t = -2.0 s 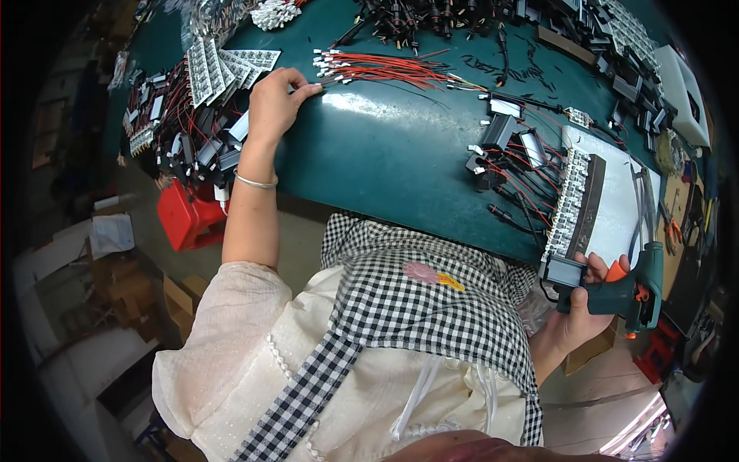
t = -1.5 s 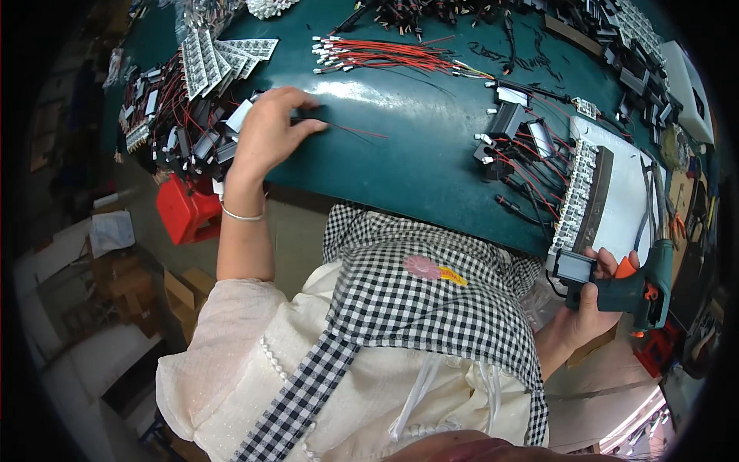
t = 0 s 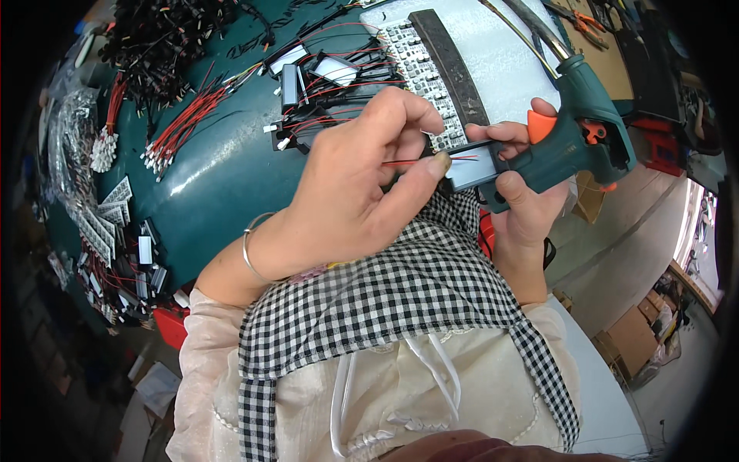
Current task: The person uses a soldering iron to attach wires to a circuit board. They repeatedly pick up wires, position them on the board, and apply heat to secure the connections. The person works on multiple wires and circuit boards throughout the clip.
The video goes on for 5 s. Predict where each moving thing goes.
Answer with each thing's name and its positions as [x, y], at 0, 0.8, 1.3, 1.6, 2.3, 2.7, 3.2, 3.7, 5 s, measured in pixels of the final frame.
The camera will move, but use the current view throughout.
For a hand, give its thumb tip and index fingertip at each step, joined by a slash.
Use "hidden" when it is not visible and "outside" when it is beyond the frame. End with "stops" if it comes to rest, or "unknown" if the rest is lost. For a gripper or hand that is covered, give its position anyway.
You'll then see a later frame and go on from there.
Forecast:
green soldering gun: [581, 125] [580, 158] [585, 217] [572, 229] [561, 223] [555, 217] [552, 212] [574, 208] [569, 218]
red wire with white connector: [398, 163] [376, 128] [291, 167] [300, 177] [303, 172] [305, 172] [306, 172] [308, 172] hidden
left hand: [429, 165]/[436, 139] [391, 125]/[390, 120] [405, 133]/[399, 126] [408, 136]/[402, 130] [413, 135]/[408, 133] [412, 134]/[407, 133] [411, 136]/[407, 134] [413, 137]/[399, 141] [412, 143]/[407, 143]
right hand: [502, 178]/[534, 98] [504, 194]/[536, 133] [548, 267]/[545, 201] [544, 279]/[536, 217] [529, 270]/[527, 216] [522, 264]/[524, 219] [521, 263]/[525, 218] [545, 259]/[543, 201] [541, 273]/[541, 211]

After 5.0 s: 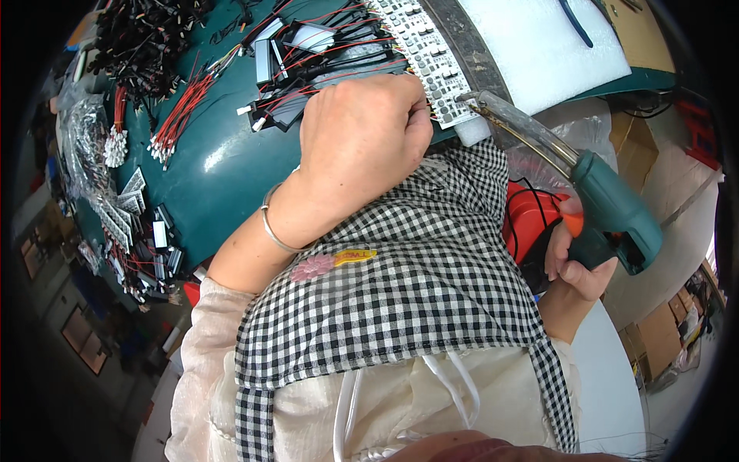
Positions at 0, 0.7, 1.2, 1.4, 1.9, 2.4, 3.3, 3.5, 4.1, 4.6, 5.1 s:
green soldering gun: [608, 208] [598, 205] [584, 211] [581, 216] [629, 206] [635, 149] [492, 34] [529, 33] [527, 26] [549, 12] [570, 8]
red wire with white connector: hidden hidden hidden hidden hidden hidden [329, 126] [322, 133] [292, 167] hidden hidden
small black and silver battery pack: hidden hidden hidden hidden hidden hidden hidden hidden [297, 179] [118, 227] [162, 311]
circuit board strip with attached wires: [430, 58] [430, 58] [430, 58] [430, 58] [430, 58] [430, 58] [430, 58] [406, 48] [306, 48] [51, 290] [104, 333]
left hand: [415, 109]/[410, 109] [414, 109]/[411, 110] [413, 110]/[410, 111] [413, 110]/[410, 110] [412, 109]/[409, 110] [410, 110]/[406, 108] [362, 91]/outside [373, 117]/outside [284, 55]/[284, 30] [64, 303]/[62, 297] [102, 353]/[101, 346]
right hand: [569, 273]/[577, 195] [557, 269]/[564, 201] [537, 266]/[560, 210] [536, 262]/[555, 230] [587, 263]/[594, 179] [547, 181]/[599, 113] [472, 79]/[513, 24] [504, 74]/[547, 27] [503, 63]/[547, 20] [518, 38]/[561, 7] [540, 38]/[581, 11]

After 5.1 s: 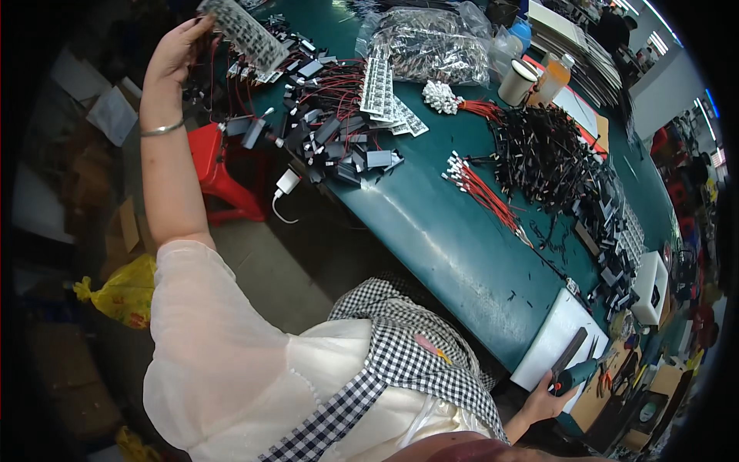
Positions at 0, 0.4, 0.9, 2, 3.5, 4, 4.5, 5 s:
green soldering gun: [575, 375] [572, 382] [563, 383] [540, 404] [570, 374] [585, 420] [576, 388] [556, 360]
dark flat metal bar: [569, 352] [569, 352] [569, 352] [569, 352] [569, 352] [573, 388] [570, 356] [562, 334]
large white circuit board panel: [632, 231] [632, 231] [632, 231] [618, 234] [545, 334] [552, 342] [554, 347] [559, 341]
left hand: [211, 19]/[217, 18] [358, 47]/[353, 52] [362, 39]/[369, 24] [612, 204]/[612, 178] [519, 313]/[524, 308] [527, 320]/[533, 308] [526, 331]/[519, 325] [516, 330]/[513, 329]
right hand: [552, 373]/[577, 380] [552, 380]/[577, 385] [545, 384]/[570, 388] [535, 390]/[542, 394] [545, 374]/[574, 383] [560, 401]/[577, 412] [546, 378]/[571, 383] [534, 362]/[567, 363]

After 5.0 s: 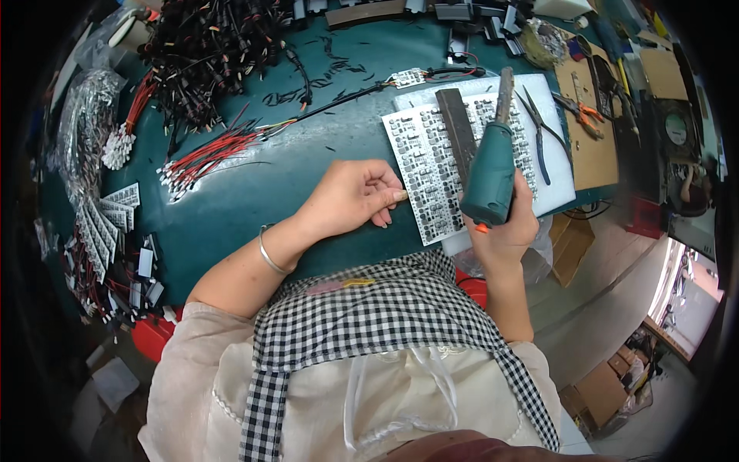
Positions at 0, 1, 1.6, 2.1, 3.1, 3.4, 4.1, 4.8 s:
green soldering gun: [491, 171] [560, 219] [543, 131] [490, 125] [490, 131] [488, 148] [484, 144] [486, 156]
dark flat metal bar: [460, 141] [468, 161] [462, 148] stops
short black connector cable: hidden [321, 84] [363, 197] [405, 196] [401, 209] [396, 187] [399, 185] [396, 177]
left hand: [400, 193]/[398, 192] [309, 79]/[316, 73] [391, 170]/[417, 155] [405, 206]/[419, 208] [407, 219]/[414, 205] [400, 199]/[398, 179] [389, 190]/[393, 177] [393, 185]/[397, 169]
right hand: [466, 195]/[509, 164] [491, 242]/[533, 206] [452, 170]/[488, 118] [423, 183]/[439, 122] [421, 197]/[445, 130] [410, 198]/[443, 141] [413, 187]/[427, 174] [425, 191]/[445, 177]

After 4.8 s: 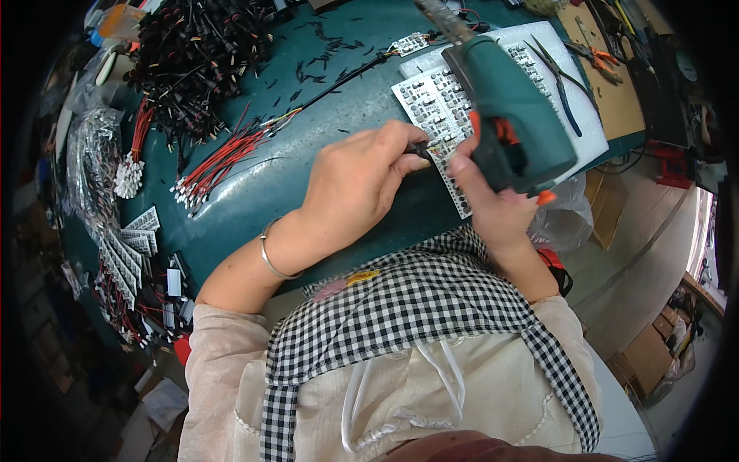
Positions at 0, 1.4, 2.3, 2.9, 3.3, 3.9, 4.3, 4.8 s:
green soldering gun: [508, 110] [559, 157] [546, 164] [546, 154] [575, 148] [571, 155] [567, 161] [541, 163]
short black connector cable: [416, 149] [386, 103] [385, 103] [386, 103] [383, 104] [384, 102] stops
left hand: [415, 159]/[415, 140] [377, 109]/[382, 91] stops
right hand: [450, 160]/[469, 140] [526, 207]/[529, 165] [504, 216]/[523, 171] [503, 209]/[524, 163] [534, 200]/[541, 150] [529, 206]/[541, 155] [521, 212]/[534, 163] [502, 221]/[521, 169]

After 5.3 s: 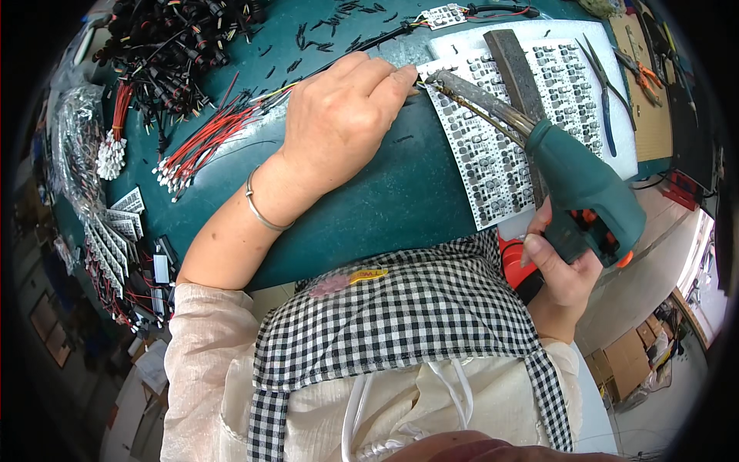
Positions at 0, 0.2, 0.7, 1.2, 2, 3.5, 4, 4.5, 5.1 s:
green soldering gun: [580, 188] [617, 194] [618, 198] [610, 207] [593, 206] [615, 206] [614, 205] [595, 206] [576, 204]
short black connector cable: [413, 84] [415, 84] [406, 77] [404, 81] [400, 79] [402, 77] [414, 86] [418, 91] [423, 90]
left hand: [396, 88]/[409, 73] [396, 88]/[409, 73] [405, 87]/[406, 69] [411, 87]/[408, 69] [412, 86]/[400, 67] [414, 81]/[405, 68] [409, 90]/[413, 72] [400, 89]/[417, 78] [399, 91]/[419, 81]
right hand: [523, 246]/[555, 191] [556, 237]/[579, 177] [554, 250]/[579, 183] [548, 258]/[574, 197] [531, 252]/[559, 204] [552, 250]/[572, 186] [558, 248]/[584, 187] [533, 253]/[562, 197] [515, 252]/[544, 204]

